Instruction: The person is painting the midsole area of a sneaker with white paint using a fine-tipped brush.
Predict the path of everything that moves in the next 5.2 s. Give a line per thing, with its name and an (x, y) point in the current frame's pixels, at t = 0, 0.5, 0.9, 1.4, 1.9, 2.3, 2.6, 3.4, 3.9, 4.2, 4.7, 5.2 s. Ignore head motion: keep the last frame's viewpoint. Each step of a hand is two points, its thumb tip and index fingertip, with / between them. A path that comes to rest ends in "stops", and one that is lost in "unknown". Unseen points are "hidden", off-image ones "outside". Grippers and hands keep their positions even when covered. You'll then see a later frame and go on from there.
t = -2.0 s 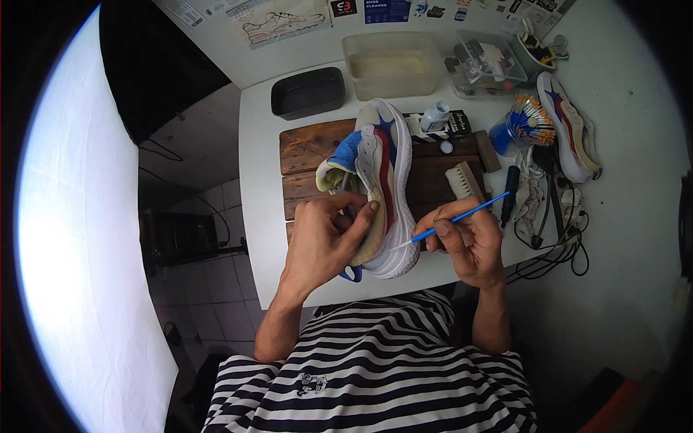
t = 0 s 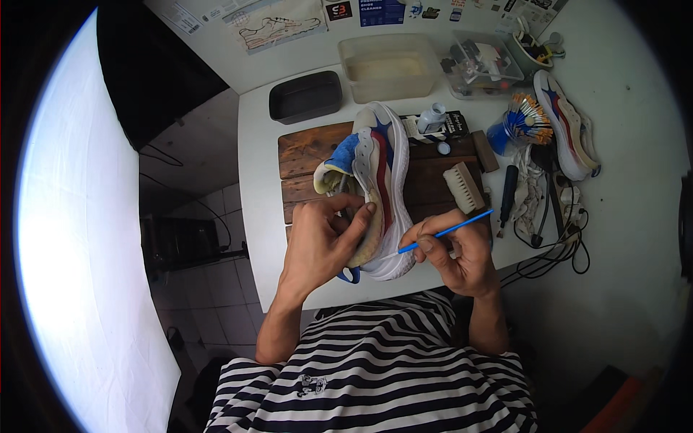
white sneaker with red and blue accents: (372, 186) (375, 186) (374, 185) (374, 186) (373, 186) (375, 186) (375, 186) (374, 186) (371, 187) (363, 191) stops
blue-handled fine paintbrush: (440, 235) (448, 232) (443, 233) (441, 238) (440, 231) (433, 233) (428, 236) (433, 233) (472, 198) (485, 88) (455, 86) (473, 81)
left hand: (370, 207)/(363, 207) (370, 210)/(363, 210) (371, 209)/(364, 209) (370, 208)/(364, 211) (371, 210)/(362, 210) (372, 208)/(366, 211) (372, 208)/(366, 210) (369, 212)/(362, 211) (359, 219)/(355, 218) (347, 233)/(345, 236) (351, 229)/(345, 239) (353, 227)/(348, 236)
right hand: (427, 233)/(429, 229) (431, 234)/(431, 229) (428, 236)/(431, 231) (430, 239)/(431, 233) (416, 245)/(419, 232) (411, 248)/(412, 235) (406, 252)/(407, 241) (409, 241)/(414, 231) (446, 204)/(447, 194) (473, 89)/(480, 88) (445, 88)/(453, 90) (462, 83)/(469, 80)

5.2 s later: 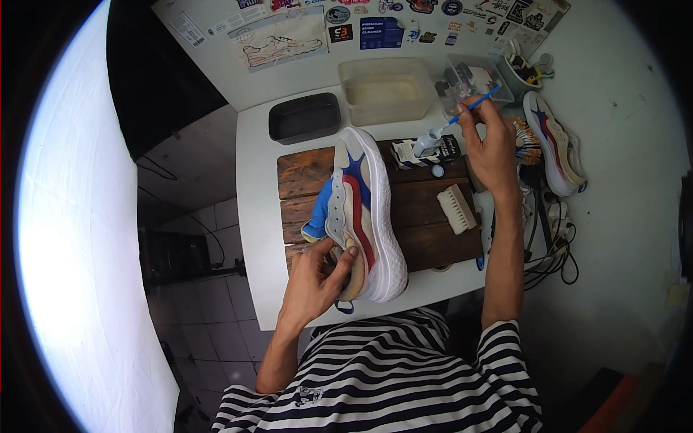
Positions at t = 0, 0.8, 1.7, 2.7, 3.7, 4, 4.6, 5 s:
blue-handled fine paintbrush: (468, 109) (470, 194) (439, 244) (433, 248) (435, 243) (430, 248) stops
right hand: (458, 111)/(463, 108) (476, 188)/(468, 183) (430, 245)/(429, 243) (421, 248)/(421, 247) (421, 242)/(426, 242) (415, 249)/(420, 247) (415, 253)/(419, 250) (419, 253)/(421, 251)

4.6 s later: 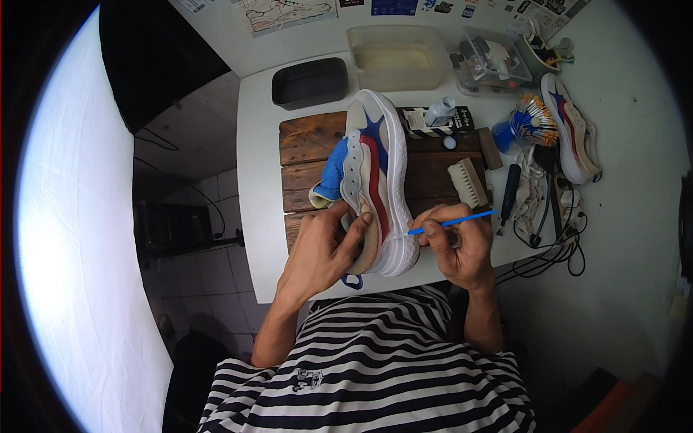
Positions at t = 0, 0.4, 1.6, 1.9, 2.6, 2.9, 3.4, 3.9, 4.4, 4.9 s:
blue-handled fine paintbrush: (443, 224) (443, 226) (441, 223) (443, 222) (440, 237) (436, 237) (440, 239) (435, 238) (441, 235) (435, 238)
right hand: (424, 226)/(429, 224) (429, 227)/(431, 225) (424, 225)/(428, 223) (426, 225)/(429, 221) (413, 240)/(424, 235) (410, 239)/(422, 232) (412, 241)/(423, 236) stops

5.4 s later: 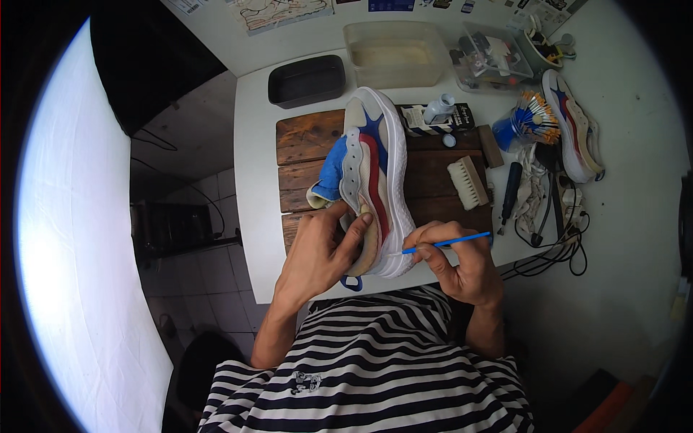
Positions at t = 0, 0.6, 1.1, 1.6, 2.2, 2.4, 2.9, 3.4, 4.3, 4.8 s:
blue-handled fine paintbrush: (439, 244) (430, 246) (446, 246) (431, 255) (431, 267) (437, 254) (424, 273) (486, 223) (454, 83) (484, 78)
right hand: (416, 247)/(422, 238) (416, 249)/(420, 242) (422, 253)/(426, 243) (413, 260)/(418, 251) (409, 271)/(414, 259) (410, 269)/(414, 257) (407, 275)/(413, 262) (474, 224)/(472, 214) (449, 83)/(458, 85) (474, 77)/(479, 78)

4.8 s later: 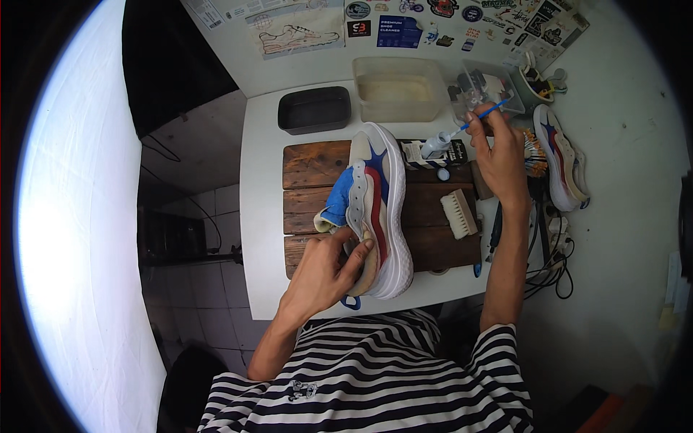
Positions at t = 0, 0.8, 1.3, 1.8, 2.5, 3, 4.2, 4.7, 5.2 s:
blue-handled fine paintbrush: (478, 118) (483, 141) (479, 218) (447, 258) (440, 255) (440, 253) (442, 248) (450, 244) (441, 251)
right hand: (468, 118)/(474, 118) (474, 145)/(475, 138) (489, 213)/(479, 210) (440, 259)/(437, 256) (432, 258)/(429, 255) (435, 252)/(431, 250) (437, 243)/(435, 243) (440, 241)/(439, 240) (433, 245)/(432, 244)

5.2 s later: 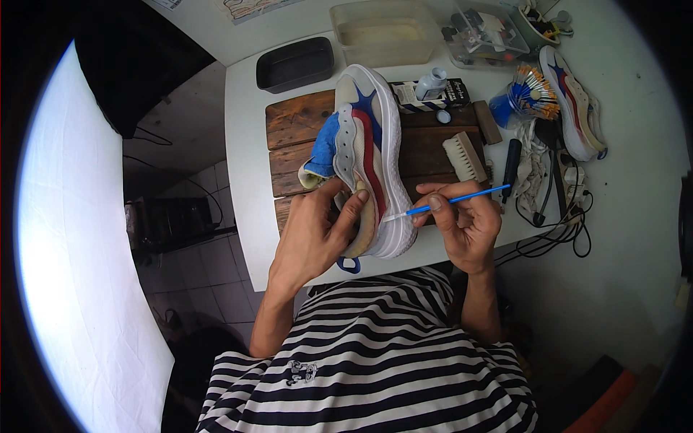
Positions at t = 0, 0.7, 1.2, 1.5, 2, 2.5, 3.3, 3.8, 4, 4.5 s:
blue-handled fine paintbrush: (446, 201) (447, 198) (448, 224) (434, 234) (442, 233) (444, 242) (438, 248) (439, 238) (446, 230) (443, 228)
right hand: (436, 195)/(435, 193) (431, 196)/(434, 193) (433, 231)/(433, 222) (415, 244)/(416, 234) (416, 243)/(419, 232) (415, 250)/(421, 238) (409, 254)/(415, 240) (415, 245)/(419, 231) (417, 238)/(423, 226) (420, 237)/(423, 227)

